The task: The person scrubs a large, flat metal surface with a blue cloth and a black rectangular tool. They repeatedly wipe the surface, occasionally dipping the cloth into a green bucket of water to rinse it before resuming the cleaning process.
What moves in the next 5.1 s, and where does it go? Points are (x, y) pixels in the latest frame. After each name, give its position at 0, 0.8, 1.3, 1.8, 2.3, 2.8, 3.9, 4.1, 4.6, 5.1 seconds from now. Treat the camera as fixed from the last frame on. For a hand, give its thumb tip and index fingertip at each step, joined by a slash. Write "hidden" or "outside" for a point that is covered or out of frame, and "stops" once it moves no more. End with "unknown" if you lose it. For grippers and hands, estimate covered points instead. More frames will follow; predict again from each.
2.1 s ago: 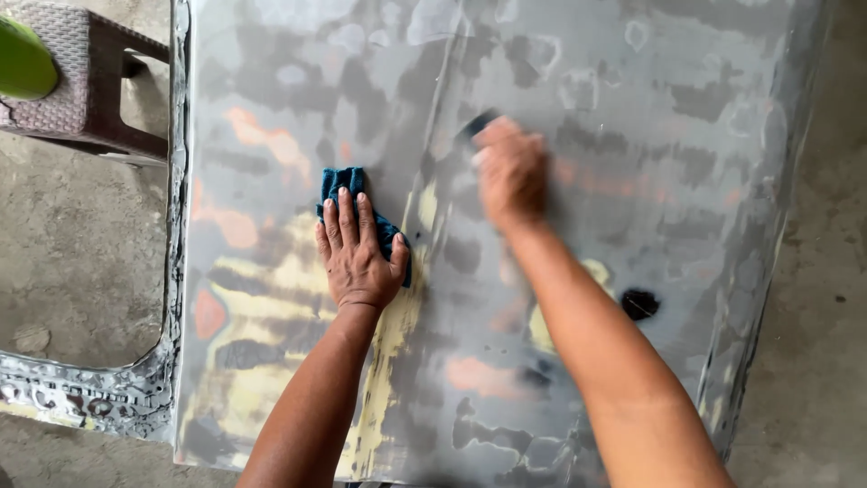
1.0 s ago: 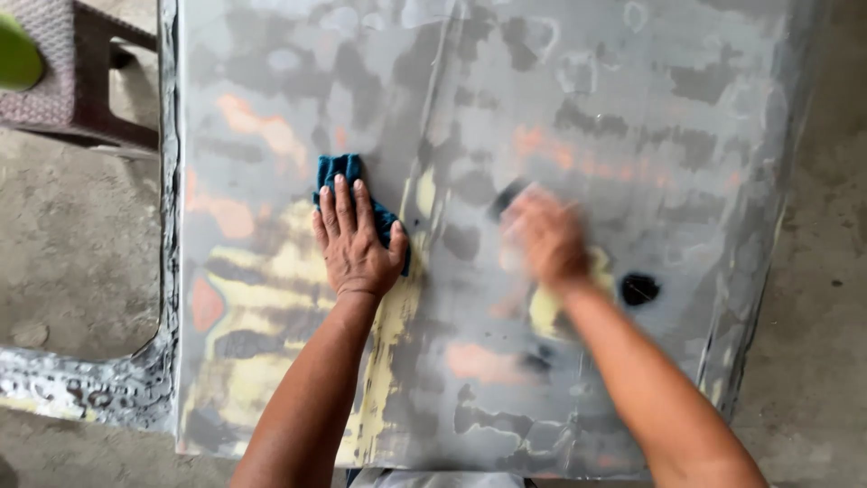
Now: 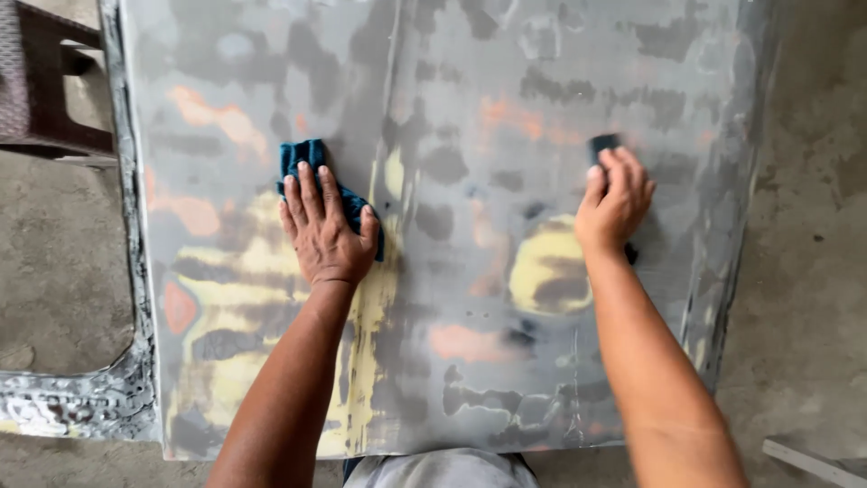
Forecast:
blue cloth: (314, 178) (464, 136) (437, 113) (557, 192) (511, 233) (318, 288) (295, 382) (293, 381) (292, 382) (285, 383)
black rectangular sanding block: (606, 152) (607, 176) (610, 173) (620, 178) (615, 184) (520, 239) (574, 414) (548, 415) (570, 424) (473, 416)
left hand: (366, 210)/(321, 167) (509, 200)/(484, 140) (475, 167)/(448, 106) (551, 262)/(567, 216) (531, 311)/(527, 252) (356, 324)/(323, 282) (328, 423)/(307, 379) (326, 422)/(306, 377) (325, 421)/(305, 377) (332, 418)/(305, 377)
right hand: (593, 172)/(596, 157) (597, 190)/(608, 174) (600, 188)/(611, 172) (610, 191)/(621, 177) (603, 198)/(617, 183) (523, 264)/(523, 245) (561, 423)/(570, 412) (531, 421)/(540, 417) (557, 429)/(570, 422) (470, 435)/(470, 420)

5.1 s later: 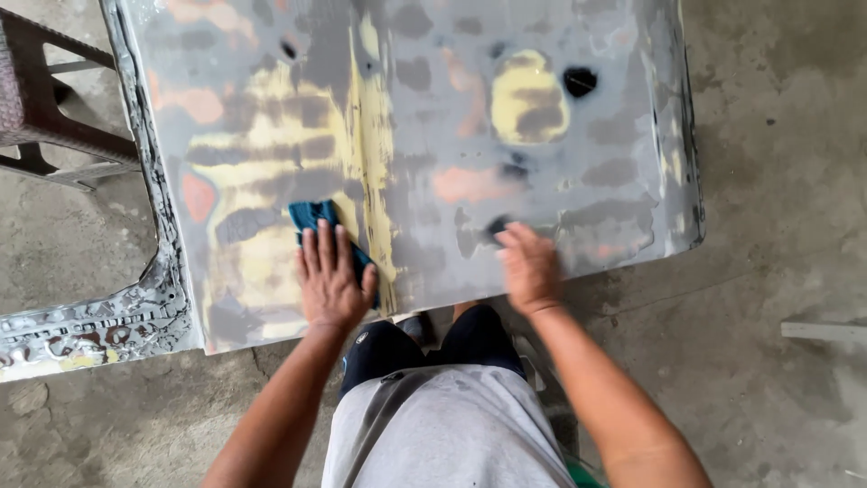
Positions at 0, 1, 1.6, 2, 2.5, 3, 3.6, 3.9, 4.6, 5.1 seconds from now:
blue cloth: (320, 230) (662, 193) (405, 130) (406, 89) (409, 79) (404, 78) (404, 74) stops
black rectangular sanding block: (503, 230) (697, 131) (503, 222) (513, 136) (505, 138) (523, 54) (520, 44) (504, 93) outside (537, 0)
left hand: (370, 265)/(338, 225) (664, 253)/(674, 211) (452, 152)/(408, 125) (453, 119)/(419, 85) (456, 111)/(421, 74) (454, 109)/(422, 72) (453, 107)/(424, 69) (453, 108)/(423, 72) (449, 107)/(422, 72) (446, 108)/(419, 64)
right hand: (505, 252)/(501, 235) (688, 143)/(697, 127) (522, 214)/(506, 216) (529, 150)/(518, 137) (521, 152)/(509, 144) (532, 75)/(528, 57) (530, 62)/(523, 49) (526, 106)/(508, 97) (553, 13)/outside (542, 26)/(537, 8)

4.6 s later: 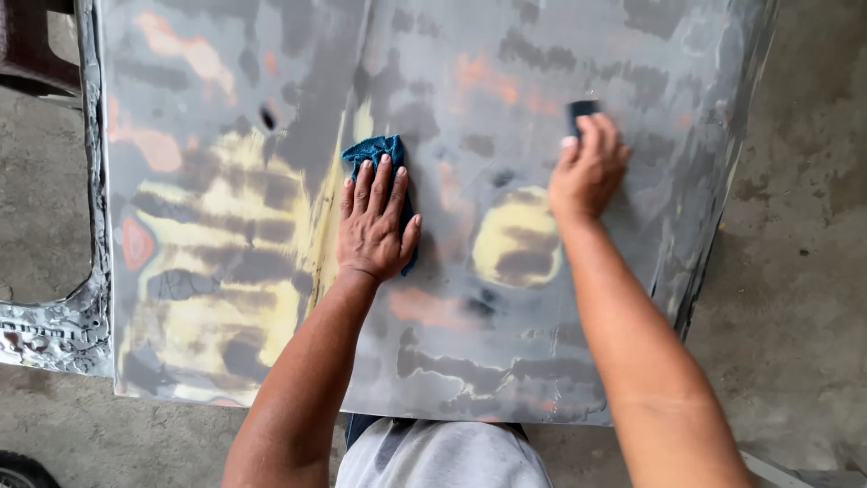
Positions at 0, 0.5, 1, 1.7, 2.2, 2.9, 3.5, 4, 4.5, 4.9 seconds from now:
blue cloth: (378, 168) (380, 166) (378, 168) (375, 166) (374, 162) (393, 150) (602, 276) (539, 157) (386, 274) (339, 306)
black rectangular sanding block: (584, 119) (557, 125) (549, 148) (443, 266) (466, 248) (673, 207) (681, 245) (653, 164) (630, 210) (436, 366)
left hand: (418, 218)/(401, 169) (414, 219)/(397, 163) (407, 222)/(393, 167) (406, 219)/(391, 163) (406, 218)/(390, 163) (428, 200)/(408, 145) (577, 336)/(610, 301) (554, 232)/(564, 181) (419, 312)/(393, 269) (367, 351)/(355, 306)
right hand: (572, 140)/(582, 120) (553, 155)/(554, 134) (549, 175)/(546, 157) (467, 270)/(450, 260) (509, 248)/(492, 234) (651, 223)/(661, 207) (670, 255)/(685, 241) (643, 181)/(656, 161) (615, 227)/(627, 211) (457, 378)/(439, 369)

